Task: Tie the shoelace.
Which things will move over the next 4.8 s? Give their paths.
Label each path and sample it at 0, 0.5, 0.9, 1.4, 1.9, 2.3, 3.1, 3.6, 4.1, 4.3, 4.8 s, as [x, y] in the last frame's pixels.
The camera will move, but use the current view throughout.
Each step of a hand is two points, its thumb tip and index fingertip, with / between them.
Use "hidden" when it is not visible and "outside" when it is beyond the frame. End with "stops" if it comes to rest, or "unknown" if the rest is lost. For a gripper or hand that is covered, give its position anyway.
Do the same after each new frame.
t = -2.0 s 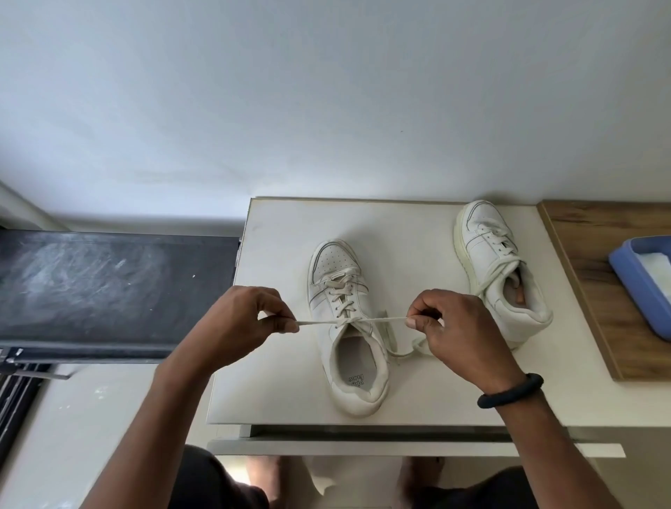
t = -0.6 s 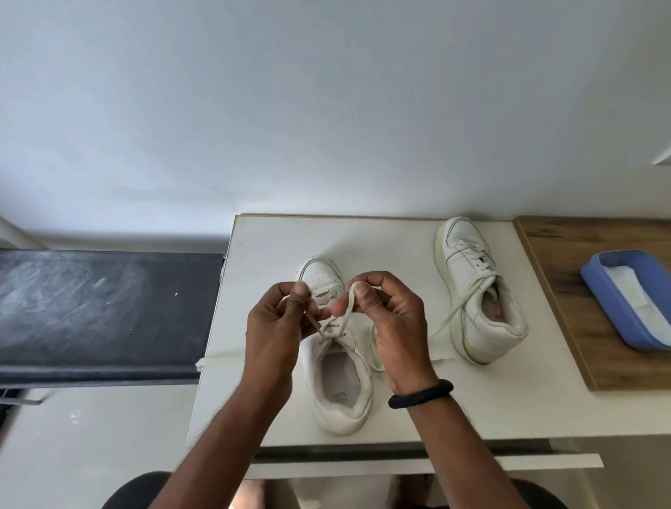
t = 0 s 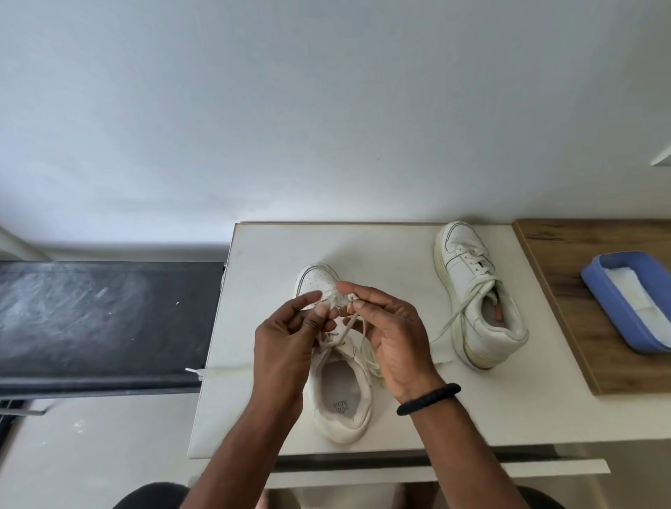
white shoelace: [340, 320] [337, 317] [334, 320] [331, 328] [334, 326] [331, 328] [318, 332] [327, 340] [331, 343] stops
left hand: [324, 307]/[324, 295] [341, 316]/[334, 297] [341, 315]/[329, 314] [331, 314]/[325, 321] [327, 306]/[321, 308] [324, 307]/[318, 319] [320, 317]/[313, 328] [296, 322]/[296, 335] [285, 328]/[286, 343] [282, 328]/[284, 343] [290, 339]/[289, 359]
right hand: [355, 304]/[341, 286] [345, 309]/[345, 300] [335, 313]/[329, 308] [337, 313]/[335, 308] [341, 306]/[331, 315] [332, 316]/[329, 324] [316, 324]/[322, 324] [361, 345]/[366, 354] [382, 353]/[383, 358] [384, 351]/[389, 352] [384, 359]/[389, 365]

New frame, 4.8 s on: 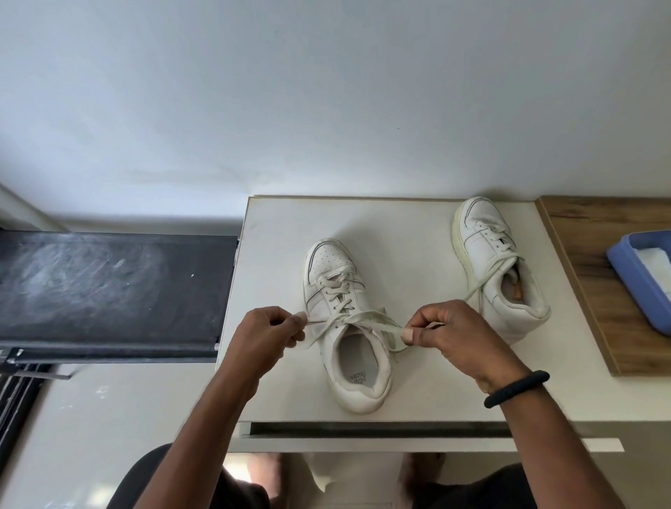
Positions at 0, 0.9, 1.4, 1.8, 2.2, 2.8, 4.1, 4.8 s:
white sneaker: [347, 325] [342, 325] [339, 323] [338, 323] [336, 323] [331, 324] [331, 324] [336, 325]
left hand: [305, 311]/[304, 330] [345, 329]/[351, 306] [330, 307]/[327, 306] [334, 312]/[333, 310] [332, 314]/[330, 314] [331, 312]/[344, 305] [325, 308]/[335, 312] [344, 319]/[333, 312]
right hand: [399, 333]/[405, 339] [398, 313]/[394, 312] [480, 270]/[452, 233] [372, 296]/[367, 291] [343, 320]/[348, 324] [336, 321]/[339, 326] [346, 315]/[353, 325] [352, 322]/[357, 323]

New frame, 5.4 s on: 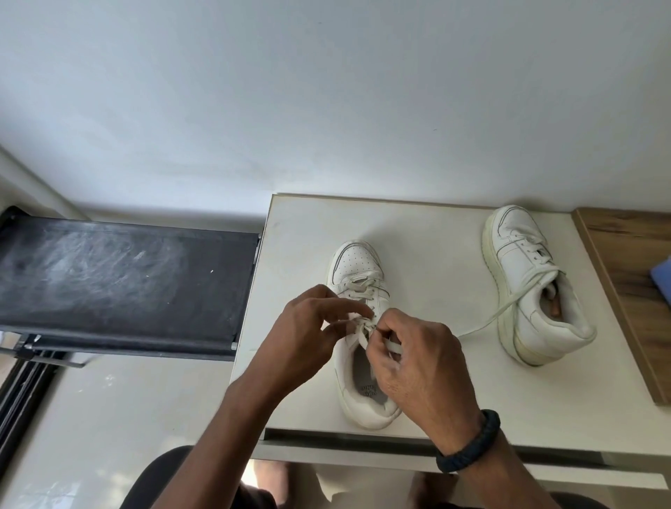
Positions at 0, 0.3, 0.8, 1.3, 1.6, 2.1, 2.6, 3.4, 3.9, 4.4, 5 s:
left hand: [356, 320]/[372, 310] [354, 322]/[368, 317] [365, 325]/[363, 320] [360, 323]/[366, 323] [353, 320]/[361, 322] [342, 311]/[357, 316] [338, 306]/[349, 316] [350, 313]/[351, 323] [309, 297]/[314, 306] [337, 313]/[345, 309] [328, 310]/[332, 310]
right hand: [367, 331]/[374, 332] [371, 329]/[378, 334] [377, 329]/[383, 332] [369, 338]/[384, 348] [367, 338]/[380, 347] [360, 332]/[380, 330] [365, 335]/[364, 326] [372, 333]/[373, 324] [402, 336]/[401, 324] [402, 331]/[403, 335] [401, 319]/[397, 306]

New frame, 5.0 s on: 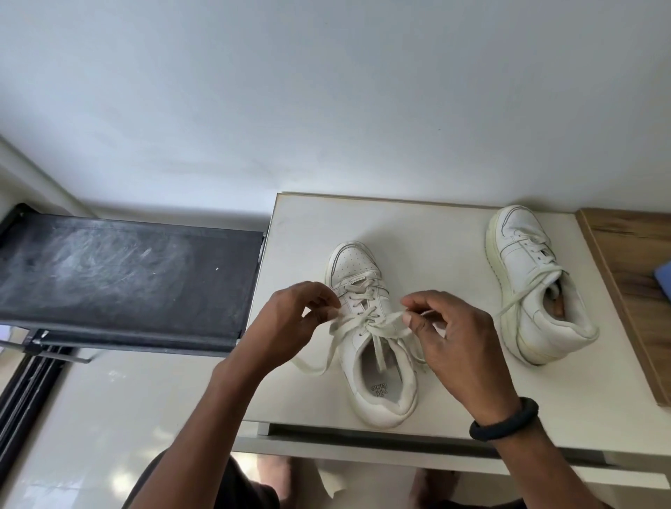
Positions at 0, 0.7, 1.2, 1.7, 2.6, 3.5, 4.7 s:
white shoelace: [365, 321] [343, 324] [340, 318] [339, 326] [367, 319] [363, 323] [369, 321]
left hand: [332, 308]/[336, 308] [322, 326]/[320, 337] [280, 265]/[281, 257] [255, 258]/[264, 253] [349, 293]/[355, 296] [358, 326]/[358, 338] [364, 321]/[351, 347]
right hand: [405, 317]/[401, 304] [362, 321]/[357, 322] [359, 333]/[354, 330] [367, 337]/[356, 324] [383, 312]/[376, 313] [370, 326]/[371, 316] [379, 318]/[379, 322]

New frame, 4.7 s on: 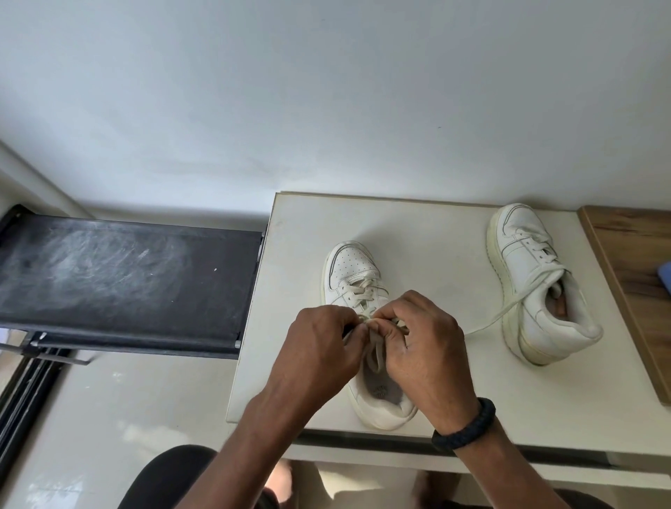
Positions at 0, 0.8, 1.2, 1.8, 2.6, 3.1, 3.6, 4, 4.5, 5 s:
left hand: [364, 322]/[350, 349] [366, 331]/[372, 290] [364, 328]/[363, 318] [346, 321]/[353, 305] [369, 328]/[367, 315] [366, 331]/[364, 317] [358, 324]/[356, 328] [334, 306]/[353, 301] [339, 303]/[343, 306] [332, 308]/[349, 303]
right hand: [378, 319]/[379, 323] [378, 323]/[370, 315] [380, 323]/[374, 318] [406, 324]/[408, 328] [432, 341]/[434, 349] [444, 337]/[444, 348] [368, 340]/[377, 328] [378, 328]/[382, 323] [357, 341]/[365, 293] [372, 326]/[373, 322]

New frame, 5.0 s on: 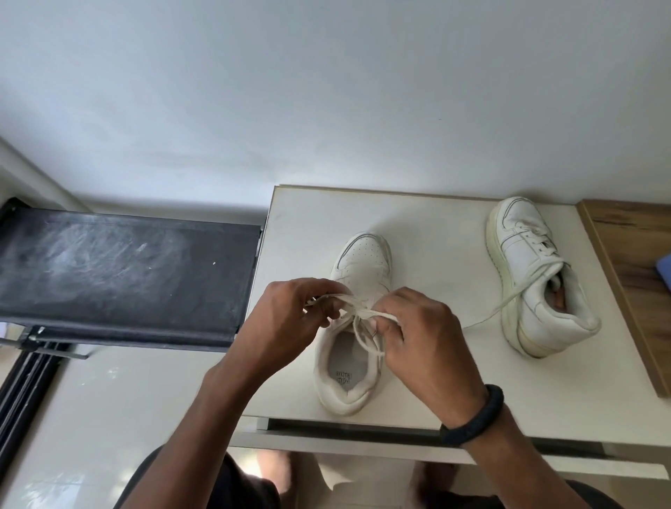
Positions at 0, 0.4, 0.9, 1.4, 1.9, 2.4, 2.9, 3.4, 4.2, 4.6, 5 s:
white sneaker: [354, 323] [355, 323] [356, 323] [356, 323] [356, 323] [360, 322] [335, 283] [325, 280] [326, 274] stops
white sneaker: [538, 277] [538, 277] [538, 277] [538, 277] [538, 277] [535, 271] [535, 275] [485, 284] [428, 296] [428, 295] [427, 307]
white shoelace: [360, 311] [362, 307] [362, 307] [366, 312] [364, 312] [345, 266] stops
left hand: [332, 300]/[349, 296] [327, 309]/[329, 313] [343, 299]/[356, 281] [353, 311]/[359, 302] [344, 312]/[345, 297] [356, 326]/[374, 284] [320, 279]/[339, 248] [309, 275]/[328, 245] [418, 285]/[413, 271] [423, 289]/[408, 284] [405, 302]/[402, 303]
right hand: [372, 318]/[373, 315] [400, 308]/[388, 297] [392, 293]/[391, 271] [378, 319]/[373, 306] [383, 326]/[383, 316] [532, 279]/[550, 259] [506, 302]/[563, 258] [453, 312]/[501, 265] [461, 294]/[458, 274] [439, 287]/[433, 272] [447, 301]/[444, 299]

